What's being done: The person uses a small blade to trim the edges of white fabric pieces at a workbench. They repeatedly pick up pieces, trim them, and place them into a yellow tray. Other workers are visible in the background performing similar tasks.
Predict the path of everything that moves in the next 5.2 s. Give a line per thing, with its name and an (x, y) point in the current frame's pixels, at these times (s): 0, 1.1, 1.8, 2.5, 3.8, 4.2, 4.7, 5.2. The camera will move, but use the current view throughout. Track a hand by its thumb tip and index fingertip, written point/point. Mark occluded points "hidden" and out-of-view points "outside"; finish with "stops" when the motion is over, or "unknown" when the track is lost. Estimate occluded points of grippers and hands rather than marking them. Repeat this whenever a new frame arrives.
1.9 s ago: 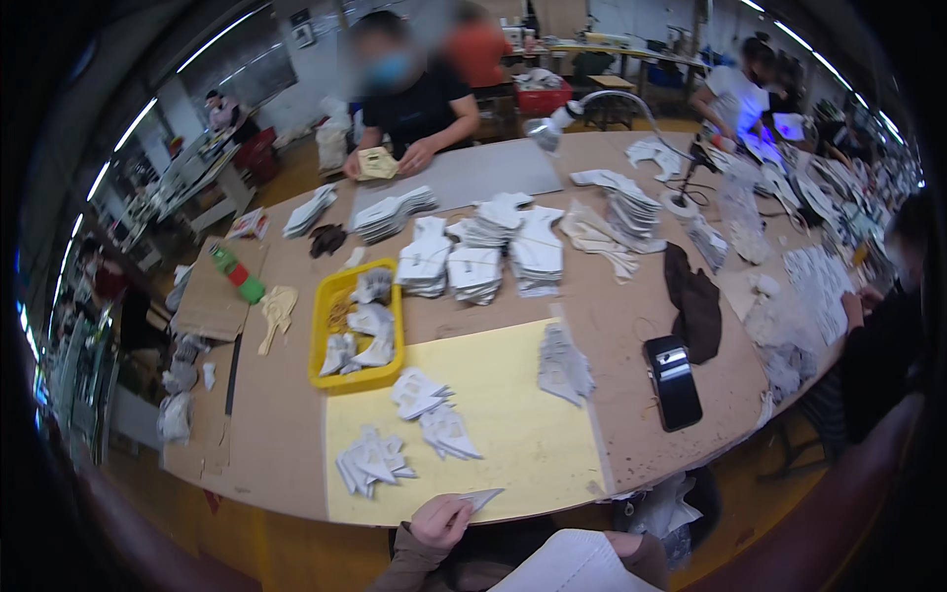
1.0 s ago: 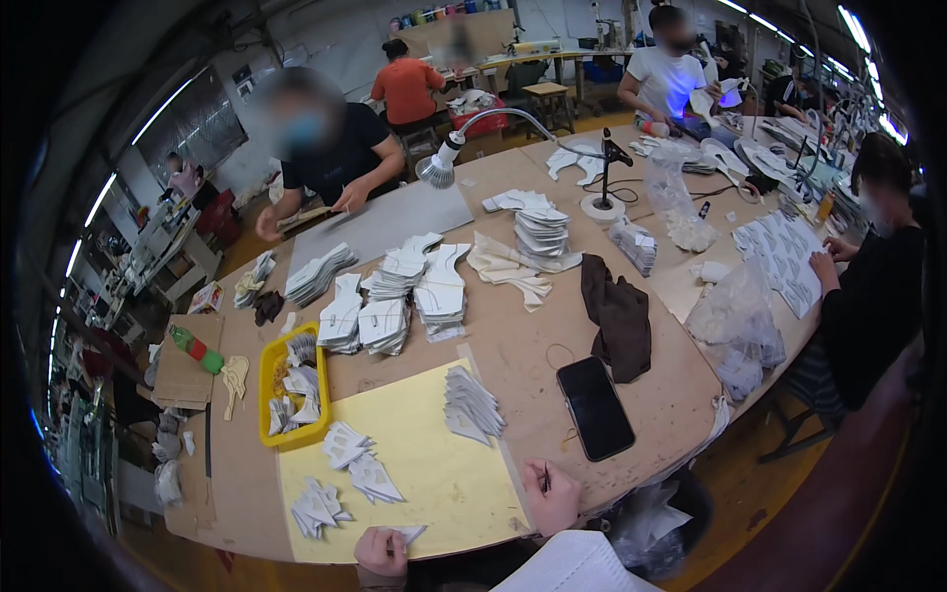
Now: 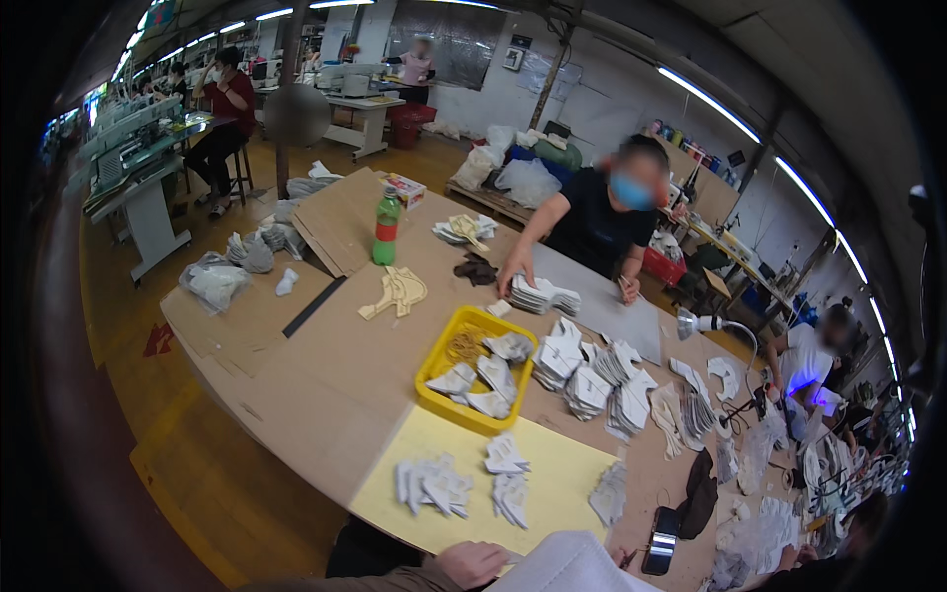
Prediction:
small black thread snips: hidden (690, 551) outside (605, 548) (523, 545) stops
white pointed fabric piece: (507, 556) hidden (494, 555) (502, 523) stops
left hand: (498, 567)/(504, 558) (495, 565)/(500, 558) (480, 558)/(487, 553) (489, 541)/(491, 517) (499, 544)/(505, 524) stops
right hand: (626, 548)/(630, 543) (731, 548)/(750, 499) unknown

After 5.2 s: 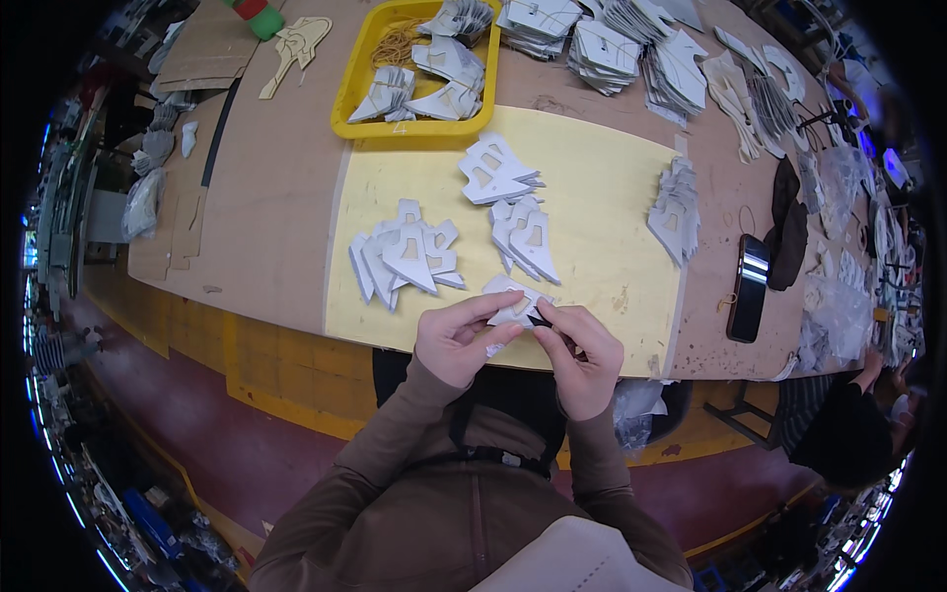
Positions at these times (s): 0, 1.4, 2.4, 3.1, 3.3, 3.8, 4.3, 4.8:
small black thread snips: (546, 323) (550, 331) (574, 268) hidden hidden hidden hidden (588, 378)
white pointed fabric piece: (515, 302) (509, 295) (392, 250) stops
white pointed fabric piece: (531, 240) (531, 240) (536, 245) (517, 263) (505, 263) (502, 309) (499, 363) (540, 365)
left hand: (513, 332)/(516, 291) (502, 322)/(496, 280) (526, 320)/(532, 296) (523, 291)/(515, 241) (510, 299)/(498, 244) (511, 335)/(487, 288) (491, 362)/(475, 327) (538, 370)/(538, 306)
right hand: (537, 331)/(541, 301) (544, 336)/(533, 316) (560, 267)/(572, 249) (545, 268)/(546, 259) (523, 270)/(522, 259) (491, 274)/(489, 265) (520, 360)/(514, 347) (565, 385)/(569, 360)

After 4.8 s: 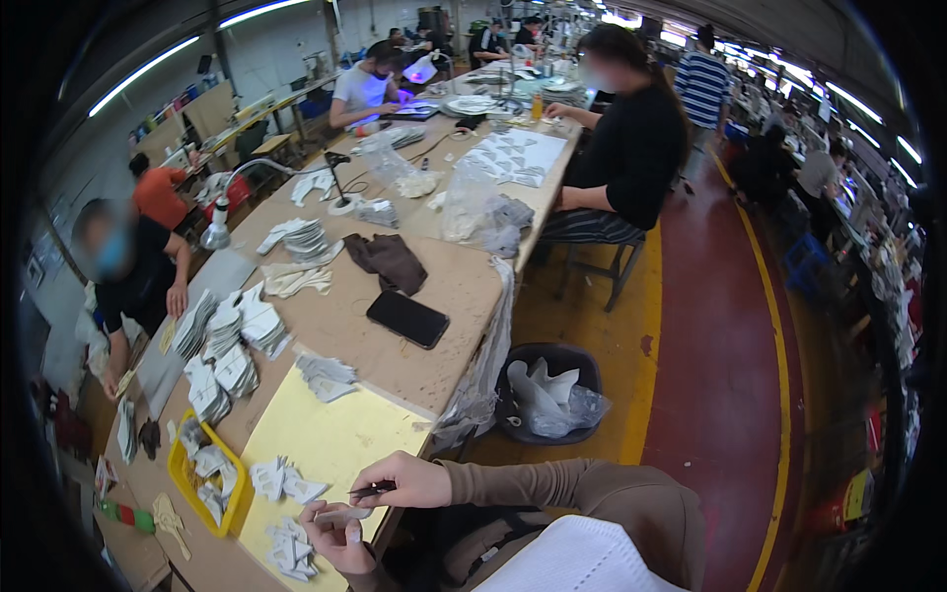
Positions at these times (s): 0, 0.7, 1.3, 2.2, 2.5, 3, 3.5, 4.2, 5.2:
small black thread snips: (373, 490) (346, 462) (324, 483) (321, 498) (347, 501) (338, 496) (340, 510) (340, 475) (336, 512)
white pointed fabric piece: (340, 515) (312, 483) (297, 473) (297, 498) (294, 502) (289, 507) (285, 506) (266, 556) (266, 556)
white pointed fabric piece: (303, 488) (303, 488) (303, 488) (303, 488) (303, 488) (303, 488) (303, 488) (326, 504) (310, 518)
left hand: (352, 517)/(315, 500) (329, 488)/(298, 475) (315, 490)/(283, 475) (320, 509)/(285, 493) (324, 517)/(299, 508) (324, 511)/(300, 502) (323, 513)/(307, 504) (310, 528)/(285, 523) (328, 523)/(319, 515)
right hand: (364, 506)/(355, 497) (338, 476)/(328, 465) (328, 483)/(314, 477) (327, 494)/(318, 486) (341, 500)/(327, 498) (330, 495)/(317, 493) (338, 519)/(330, 513) (338, 488)/(337, 481) (347, 517)/(320, 507)

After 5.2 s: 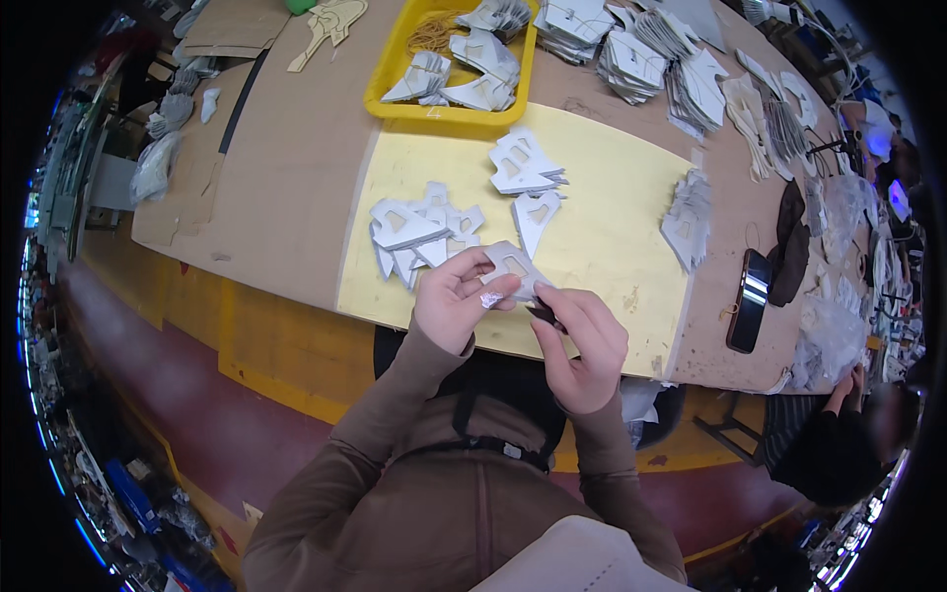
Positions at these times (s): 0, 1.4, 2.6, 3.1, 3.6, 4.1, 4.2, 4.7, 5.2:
small black thread snips: (545, 314) (536, 296) (541, 247) (569, 316) (530, 301) (530, 297) (530, 297) (527, 290) (496, 303)
white pointed fabric piece: (513, 272) (525, 273) (438, 234) stops
white pointed fabric piece: (534, 216) (534, 216) (535, 213) (515, 266) (523, 275) (522, 273) (523, 274) (517, 266) (509, 258)
left hand: (508, 287)/(507, 258) (516, 301)/(506, 273) (412, 238)/(396, 209) (497, 276)/(493, 246) (503, 292)/(511, 279) (510, 301)/(515, 275) (511, 301)/(514, 279) (507, 294)/(507, 277) (489, 272)/(492, 269)
right hand: (539, 326)/(545, 291) (527, 302)/(538, 272) (531, 257)/(537, 227) (545, 320)/(548, 277) (524, 307)/(532, 278) (525, 307)/(531, 276) (522, 307)/(529, 277) (522, 302)/(521, 279) (493, 320)/(484, 291)

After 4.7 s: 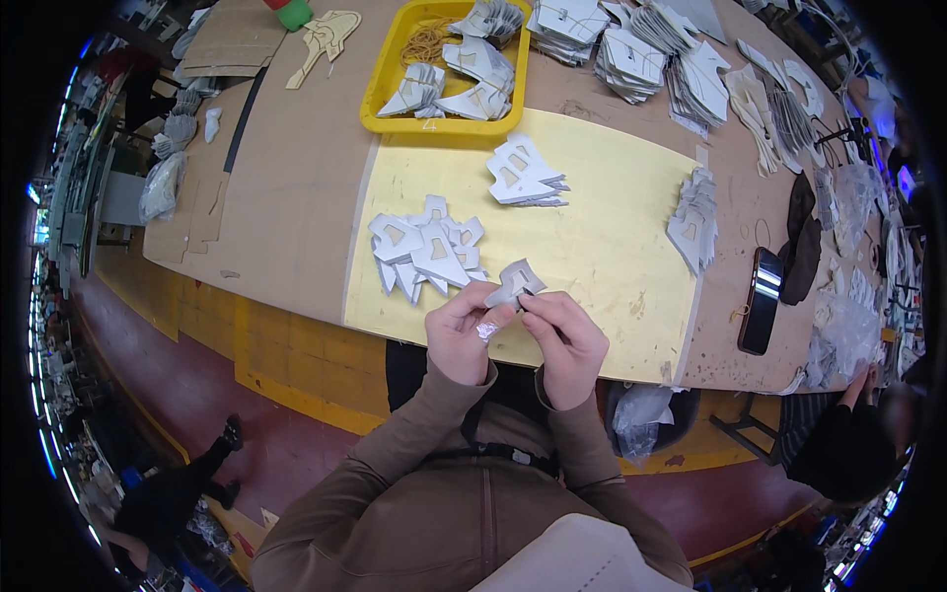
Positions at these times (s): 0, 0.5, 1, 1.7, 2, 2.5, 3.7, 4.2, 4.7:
small black thread snips: (530, 306) (498, 320) (531, 318) (549, 334) (555, 337) (555, 340) (549, 351) (549, 351) (612, 309)
white pointed fabric piece: (515, 286) (509, 276) (514, 288) (512, 292) (516, 294) (512, 302) (515, 330) (513, 332) (429, 245)
left hand: (509, 311)/(509, 294) (492, 289)/(495, 285) (498, 311)/(500, 291) (499, 321)/(506, 294) (499, 320)/(509, 296) (494, 322)/(508, 301) (496, 339)/(514, 326) (496, 341)/(514, 326) (420, 264)/(411, 248)
right hand: (525, 319)/(523, 296) (496, 337)/(484, 310) (527, 325)/(533, 293) (521, 331)/(530, 296) (527, 332)/(534, 303) (524, 340)/(529, 314) (527, 359)/(532, 335) (523, 359)/(529, 335) (603, 319)/(605, 300)

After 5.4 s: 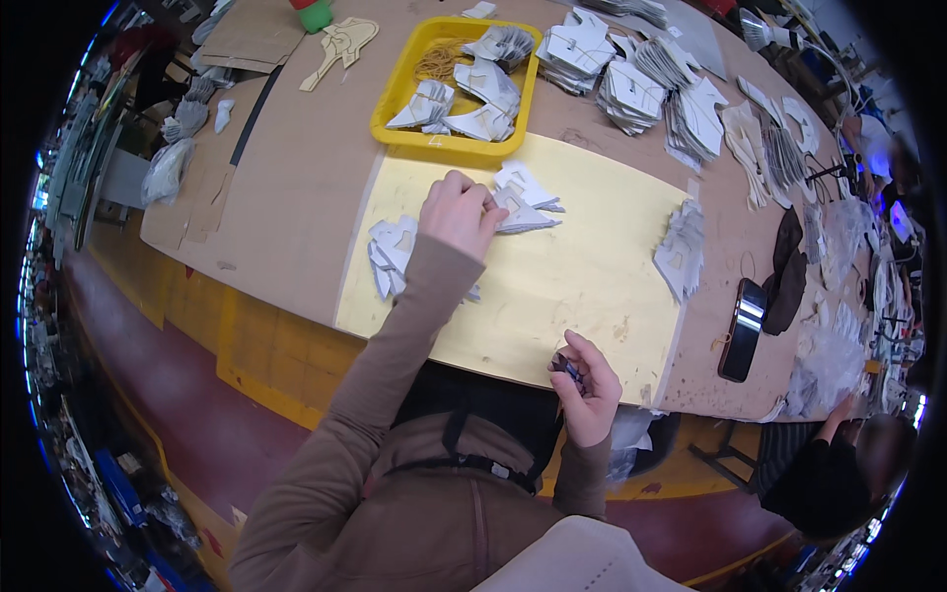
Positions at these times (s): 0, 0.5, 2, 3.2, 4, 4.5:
small black thread snips: (571, 370) (532, 325) (528, 339) (539, 331) (521, 355) (537, 361)
white pointed fabric piece: (513, 204) (506, 303) (506, 308) (510, 306) (517, 305) (436, 249)
left hand: (505, 210)/(486, 205) (502, 316)/(497, 301) (494, 330)/(494, 301) (500, 329)/(499, 302) (503, 323)/(498, 304) (415, 256)/(406, 238)
right hand: (554, 375)/(562, 336) (527, 334)/(534, 301) (524, 343)/(525, 321) (521, 334)/(521, 313) (508, 363)/(504, 346) (514, 358)/(534, 315)

